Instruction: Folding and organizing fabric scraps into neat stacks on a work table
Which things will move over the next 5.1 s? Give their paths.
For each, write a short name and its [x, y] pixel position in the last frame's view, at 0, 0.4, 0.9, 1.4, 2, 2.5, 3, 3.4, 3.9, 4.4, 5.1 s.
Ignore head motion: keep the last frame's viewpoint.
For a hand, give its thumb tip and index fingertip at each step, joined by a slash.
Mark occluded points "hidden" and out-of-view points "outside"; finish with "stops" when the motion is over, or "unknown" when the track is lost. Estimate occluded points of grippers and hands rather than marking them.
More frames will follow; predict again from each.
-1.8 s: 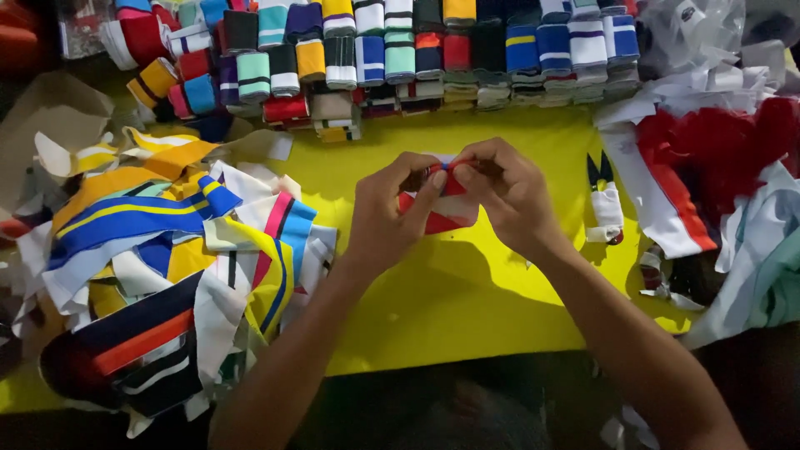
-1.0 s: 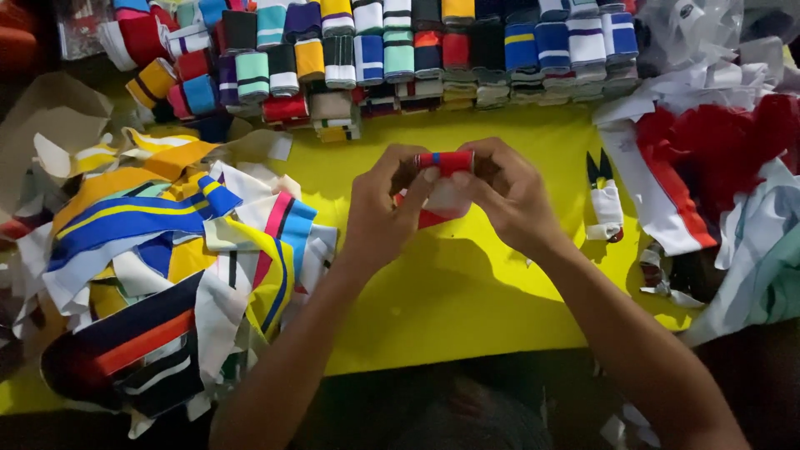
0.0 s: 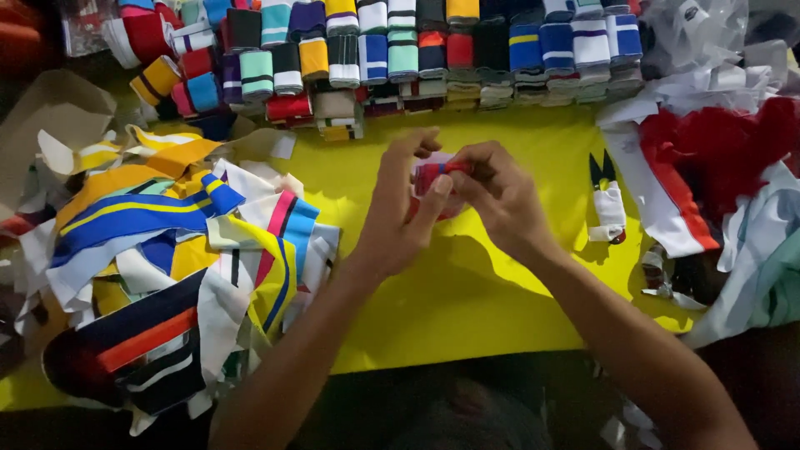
red fabric strip with blue stripe: [439, 177] [451, 169] [453, 161] [451, 162] [453, 170] [468, 145] [470, 148] [459, 157] [454, 162] [450, 166] [451, 168]
left hand: [444, 178]/[437, 133] [439, 174]/[441, 162] [438, 176]/[438, 162] [427, 170]/[436, 152] [439, 174]/[441, 156] [446, 179]/[440, 157] [447, 186]/[429, 118] [456, 191]/[421, 115] [430, 169]/[433, 154] [432, 168]/[438, 157] [436, 180]/[442, 162]
right hand: [454, 180]/[452, 162] [462, 169]/[462, 155] [468, 170]/[464, 159] [466, 171]/[465, 148] [471, 162]/[461, 139] [483, 155]/[485, 140] [487, 156]/[489, 140] [473, 163]/[470, 149] [466, 173]/[460, 156] [463, 176]/[458, 158] [473, 170]/[468, 149]

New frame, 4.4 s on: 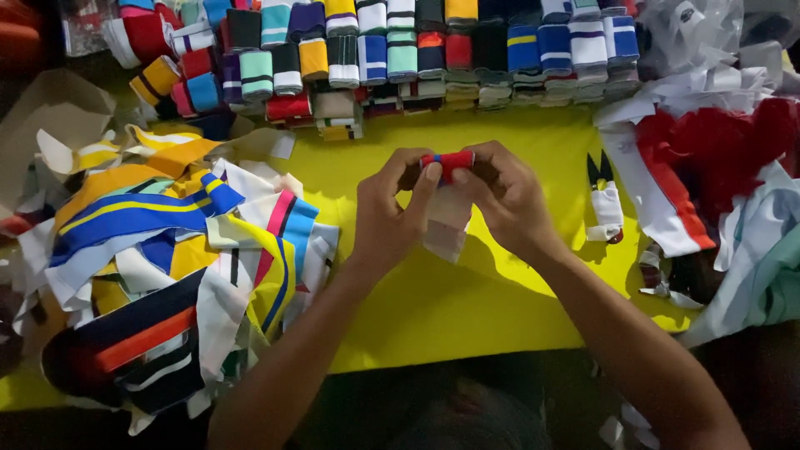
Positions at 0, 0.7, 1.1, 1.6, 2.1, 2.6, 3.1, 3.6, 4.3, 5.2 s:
left hand: [431, 167]/[437, 157] [435, 180]/[441, 161] [435, 184]/[441, 164] [450, 186]/[439, 153] [441, 170]/[442, 159] [439, 172]/[442, 170] [441, 177]/[439, 161] [430, 178]/[436, 163] [440, 180]/[437, 156] [438, 172]/[443, 166]
right hand: [462, 176]/[457, 158] [472, 170]/[466, 149] [480, 182]/[467, 157] [469, 170]/[467, 154] [462, 172]/[458, 162] [465, 168]/[459, 163] [469, 170]/[464, 157] [471, 175]/[467, 158] [460, 173]/[457, 157] [461, 171]/[455, 163]

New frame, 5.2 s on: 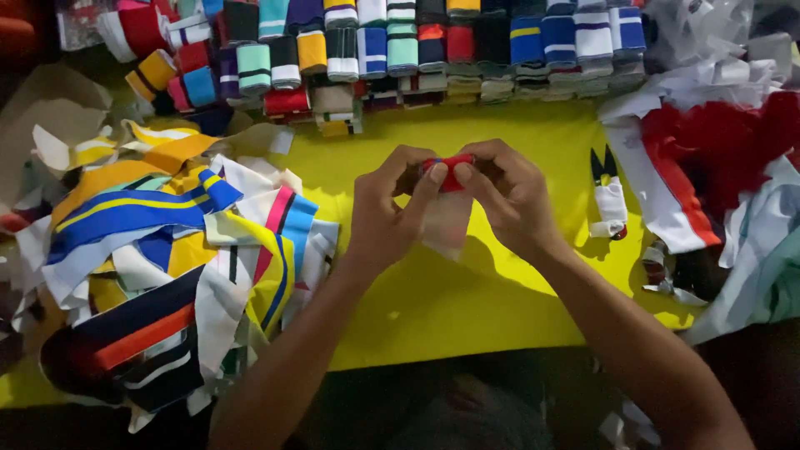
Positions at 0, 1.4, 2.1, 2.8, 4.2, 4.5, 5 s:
left hand: [439, 169]/[444, 162] [434, 176]/[441, 159] [436, 165]/[437, 149] [431, 171]/[434, 153] [441, 171]/[442, 157] [440, 169]/[437, 151] [408, 166]/[432, 157]
right hand: [462, 167]/[456, 159] [481, 163]/[462, 146] [458, 171]/[455, 159] [472, 165]/[466, 145] [463, 168]/[459, 159] [461, 175]/[457, 157] [474, 169]/[465, 154]

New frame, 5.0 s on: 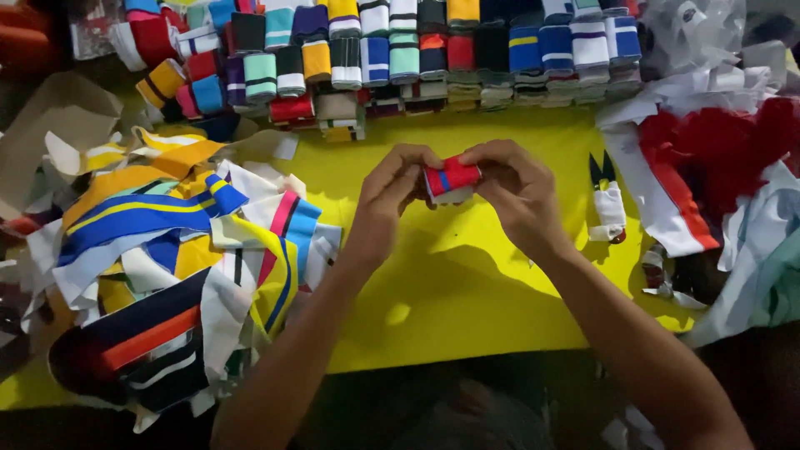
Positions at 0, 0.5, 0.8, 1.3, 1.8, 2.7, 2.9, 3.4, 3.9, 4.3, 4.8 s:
red fabric strip with blue stripe: [451, 177] [448, 171] [448, 170] [449, 171] [455, 172] [387, 138] [358, 121] [326, 100] stops
left hand: [410, 170]/[433, 161] [439, 175]/[434, 147] [441, 173]/[440, 159] [452, 180]/[444, 167] [430, 165]/[436, 154] [376, 131]/[361, 117] [338, 116]/[318, 99] [308, 120]/[302, 115] [336, 168]/[323, 102] [329, 157]/[318, 100] [338, 151]/[330, 102]
right hand: [474, 174]/[466, 159] [462, 171]/[466, 152] [462, 169]/[461, 146] [462, 171]/[460, 166] [460, 185]/[456, 163] [404, 149]/[404, 134] [375, 136]/[372, 122] [349, 113]/[344, 92] [348, 114]/[344, 89] [348, 129]/[345, 96] [358, 137]/[343, 98]

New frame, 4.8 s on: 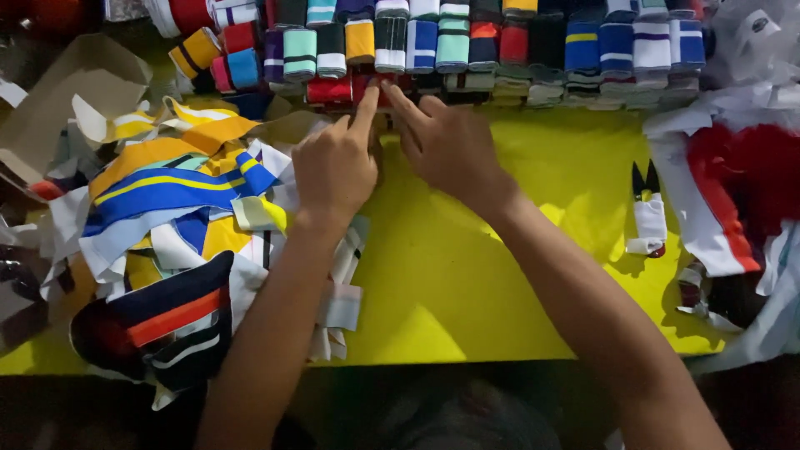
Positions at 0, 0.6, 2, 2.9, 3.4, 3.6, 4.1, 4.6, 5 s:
white fabric strip with dark stripe: [264, 249] [264, 249] [481, 163] [587, 124] [528, 149] [516, 156] [476, 126] [479, 140] [487, 160]
left hand: [373, 137]/[371, 85] [371, 147]/[369, 84] [444, 193]/[445, 177] [482, 195]/[475, 173] [487, 163]/[500, 141] [474, 154]/[505, 115] [464, 154]/[468, 86] [437, 143]/[454, 94] [471, 167]/[482, 125]
right hand: [397, 125]/[387, 82] [404, 124]/[391, 79] [547, 122]/[538, 115] [698, 103]/[692, 72] [634, 115]/[588, 135] [556, 125]/[547, 154] [501, 159]/[489, 144] [504, 145]/[505, 142] [505, 178]/[501, 171]

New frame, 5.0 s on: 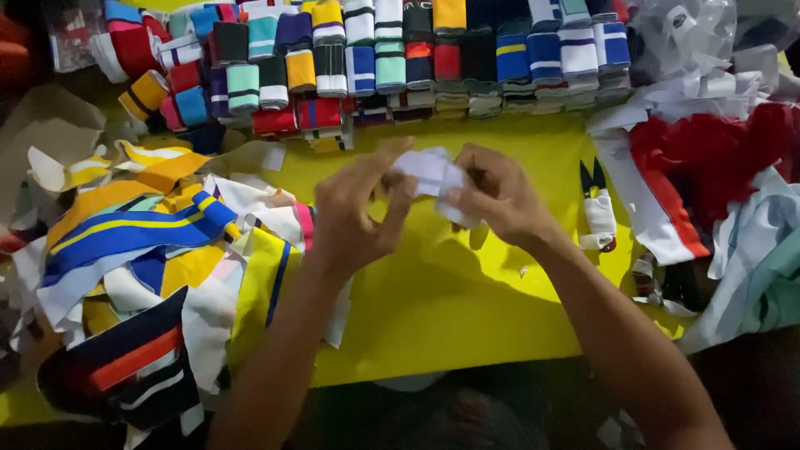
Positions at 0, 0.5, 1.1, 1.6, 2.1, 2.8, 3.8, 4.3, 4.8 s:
white fabric strip with dark stripe: [431, 175] [445, 181] [436, 199] [434, 199] [432, 199] [434, 200] [435, 194] stops
left hand: [414, 185]/[417, 145] [426, 202]/[429, 189] [433, 178]/[427, 167] [429, 180]/[428, 163] [421, 180]/[424, 167] [419, 174]/[423, 164] [425, 171]/[427, 168] [428, 174]/[428, 161] [418, 169]/[421, 156]
right hand: [447, 192]/[447, 184] [455, 201]/[449, 170] [450, 182]/[448, 147] [438, 181]/[436, 156] [448, 180]/[436, 163] [464, 169]/[446, 163] [448, 165]/[442, 161] [446, 174]/[443, 159] [451, 172]/[444, 152]

